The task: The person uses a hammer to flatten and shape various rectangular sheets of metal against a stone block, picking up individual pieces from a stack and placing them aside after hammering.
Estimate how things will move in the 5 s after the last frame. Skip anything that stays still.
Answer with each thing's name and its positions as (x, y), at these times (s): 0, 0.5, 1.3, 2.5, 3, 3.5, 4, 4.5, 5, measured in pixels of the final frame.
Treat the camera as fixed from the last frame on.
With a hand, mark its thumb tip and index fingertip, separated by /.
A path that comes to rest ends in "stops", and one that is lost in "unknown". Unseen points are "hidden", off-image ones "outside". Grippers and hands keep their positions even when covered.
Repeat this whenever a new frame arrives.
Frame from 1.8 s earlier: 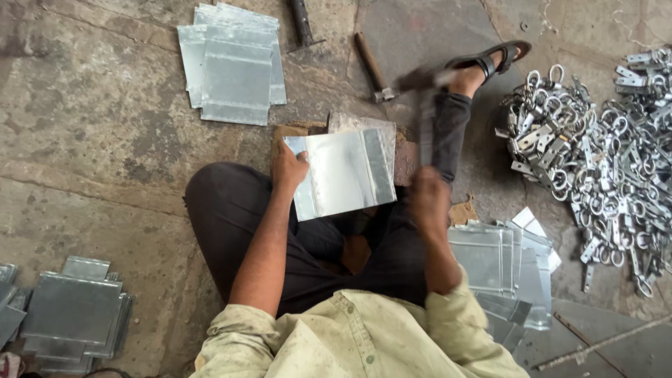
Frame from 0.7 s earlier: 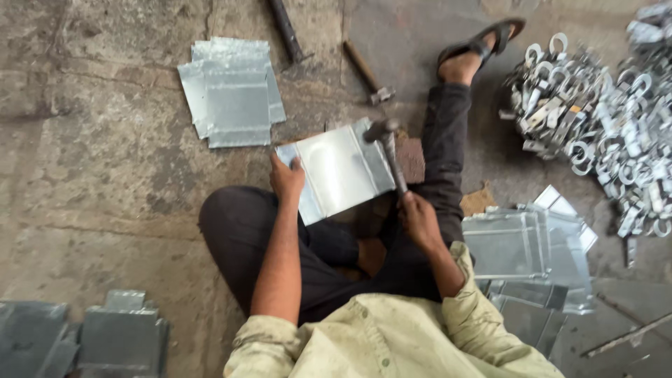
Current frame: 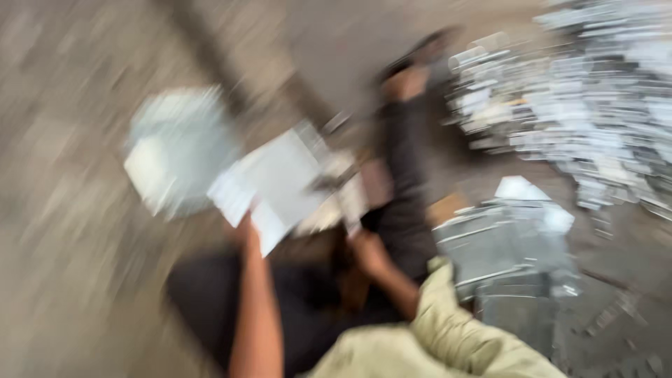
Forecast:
ball-peen hammer with metal handle: (344, 197) (356, 200) (376, 209) (348, 202) (343, 200) (391, 190) (456, 219) (469, 191) (433, 230)
rectangular metal sheet with folded edges: (271, 187) (306, 202) (284, 208) (290, 188) (286, 185) (286, 187) (285, 184) stops
left hand: (248, 204)/(238, 199) (273, 240)/(284, 222) (307, 264)/(294, 220) (268, 188)/(243, 188) (264, 186)/(242, 186) (264, 190)/(243, 189) (264, 188)/(245, 190) (263, 186)/(240, 185) (262, 186)/(240, 185)
right hand: (354, 241)/(355, 245) (362, 230)/(353, 246) (372, 232)/(364, 246) (362, 233)/(360, 244) (386, 217)/(373, 229) (385, 218)/(377, 221) (407, 222)/(393, 218) (443, 223)/(418, 222) (389, 230)/(382, 219)

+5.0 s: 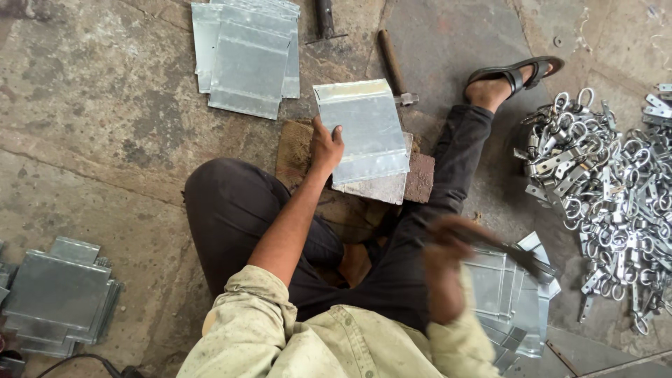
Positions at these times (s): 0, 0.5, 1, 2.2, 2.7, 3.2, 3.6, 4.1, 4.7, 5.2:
ball-peen hammer with metal handle: (502, 248) (599, 206) (550, 244) (532, 215) (462, 189) (449, 167) (416, 165) (424, 163) (424, 144) (397, 154)
rectangular metal sheet with folded edges: (362, 132) (366, 129) (365, 130) (349, 137) (350, 141) (348, 139) (346, 146) (347, 143) (348, 152) (346, 153)
left hand: (339, 127)/(318, 115) (337, 121)/(307, 105) (340, 113)/(314, 86) (327, 126)/(290, 127) (327, 125)/(291, 127) (326, 128)/(290, 126) (324, 130)/(291, 130) (322, 132)/(288, 132) (323, 136)/(284, 129) (322, 138)/(282, 133)
right hand: (457, 227)/(452, 214) (544, 232)/(514, 223) (519, 274)/(489, 256) (485, 254)/(468, 251) (449, 233)/(438, 237) (438, 208)/(427, 222) (418, 204)/(410, 210) (415, 196)/(405, 204) (422, 179)/(412, 195) (399, 173)/(399, 178)

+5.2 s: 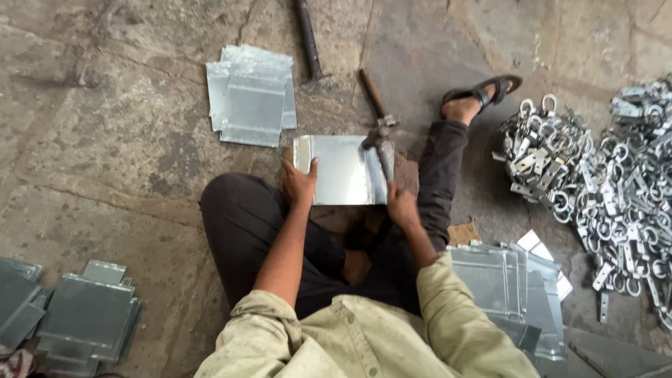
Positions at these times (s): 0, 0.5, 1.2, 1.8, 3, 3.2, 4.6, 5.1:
ball-peen hammer with metal handle: (384, 163) (398, 168) (389, 193) (414, 184) (419, 189) (409, 193) (460, 126) (507, 138)
rectangular metal sheet with folded edges: (341, 170) (339, 160) (340, 152) (357, 169) (360, 161) (356, 165) (354, 170) (351, 165)
left hand: (317, 159)/(281, 159) (315, 152)/(284, 156) (317, 153)/(281, 128) (334, 152)/(319, 144) (338, 161)/(325, 162) (337, 151)/(307, 130) (335, 158)/(306, 158) (331, 156)/(302, 160)
right hand: (388, 179)/(390, 185) (398, 195)/(397, 203) (401, 216)/(396, 234) (422, 211)/(409, 224) (419, 218)/(410, 232) (410, 218)/(403, 232) (451, 167)/(437, 178) (482, 187)/(461, 195)

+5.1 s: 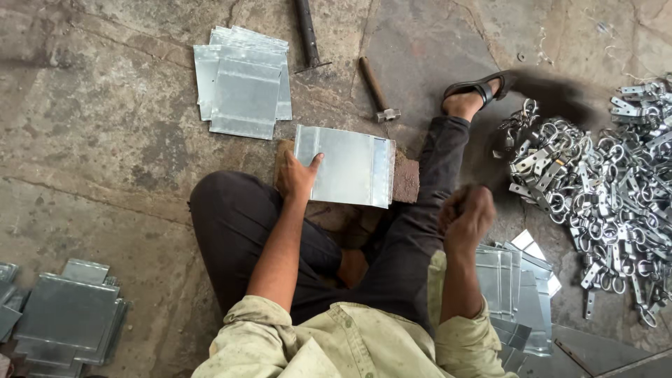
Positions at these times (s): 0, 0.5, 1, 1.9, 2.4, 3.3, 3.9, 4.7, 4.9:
ball-peen hammer with metal handle: (504, 147) (453, 140) (450, 146) (395, 183) (385, 191) (492, 209) (392, 201) (400, 205) (393, 211)
rectangular metal sheet with folded edges: (343, 167) (340, 166) (341, 162) (343, 158) (339, 153) (340, 153) (338, 155) (347, 170) (350, 178)
left hand: (323, 158)/(293, 161) (319, 155)/(291, 160) (317, 154)/(287, 155) (321, 150)/(289, 151) (316, 146)/(284, 145) (315, 143)/(286, 143) (315, 146)/(286, 145) (327, 161)/(295, 149) (330, 168)/(295, 152)
right hand: (476, 196)/(455, 203) (445, 190)/(432, 208) (435, 206)/(438, 213) (404, 216)/(401, 222) (406, 219)/(401, 227) (451, 236)/(433, 240) (398, 232)/(394, 242) (399, 237)/(411, 218) (398, 237)/(403, 219)

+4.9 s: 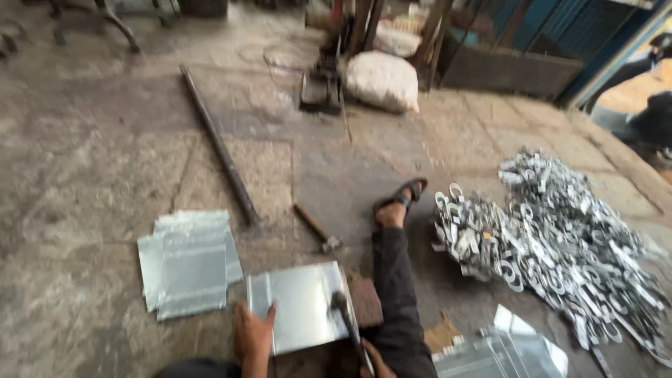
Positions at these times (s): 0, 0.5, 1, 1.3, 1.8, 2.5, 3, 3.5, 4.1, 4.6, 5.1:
ball-peen hammer with metal handle: (350, 325) (339, 314) (365, 267) (336, 273) (311, 294) (316, 316) (330, 321) (345, 311) (386, 313) stops
rectangular metal sheet with folded edges: (299, 307) (287, 297) (301, 305) (298, 302) (285, 290) (277, 286) (271, 285) (184, 260) (187, 275) stops
left hand: (277, 304)/(239, 300) (273, 300)/(233, 296) (277, 304)/(245, 310) (273, 299)/(238, 305) (262, 292)/(229, 299) (253, 288)/(225, 296) (240, 289)/(216, 302) (210, 281)/(188, 288) (253, 329)/(242, 313) (249, 336)/(238, 323) (258, 337)/(248, 326)
right hand: (364, 352)/(362, 330) (353, 351)/(353, 324) (374, 303)/(381, 281) (363, 303)/(363, 279) (349, 326)/(350, 304) (360, 338)/(357, 313) (367, 345)/(365, 321) (369, 336)/(369, 316) outside outside outside

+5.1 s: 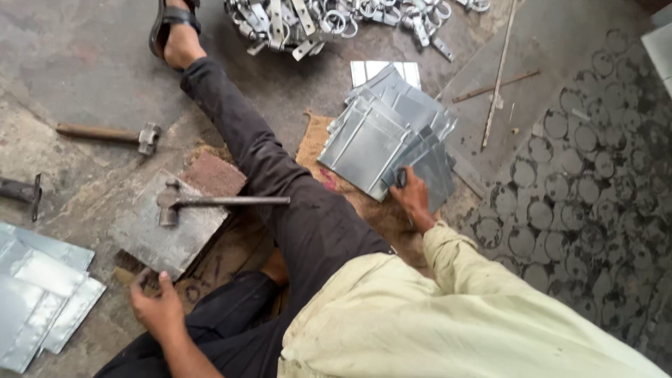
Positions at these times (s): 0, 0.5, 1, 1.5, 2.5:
ball-peen hammer with metal handle: (213, 202) (213, 202) (213, 202) (213, 202) (192, 246)
rectangular metal sheet with folded edges: (422, 171) (373, 168) (395, 112) (188, 218) (90, 270)
left hand: (164, 273)/(147, 272) (158, 274)/(145, 272) (161, 266)/(150, 264) (141, 253)/(127, 258) (112, 251)/(88, 272)
right hand: (392, 186)/(402, 170) (397, 135)/(401, 127) (436, 84)/(444, 81) (262, 148)/(265, 133) (282, 232)/(286, 227)

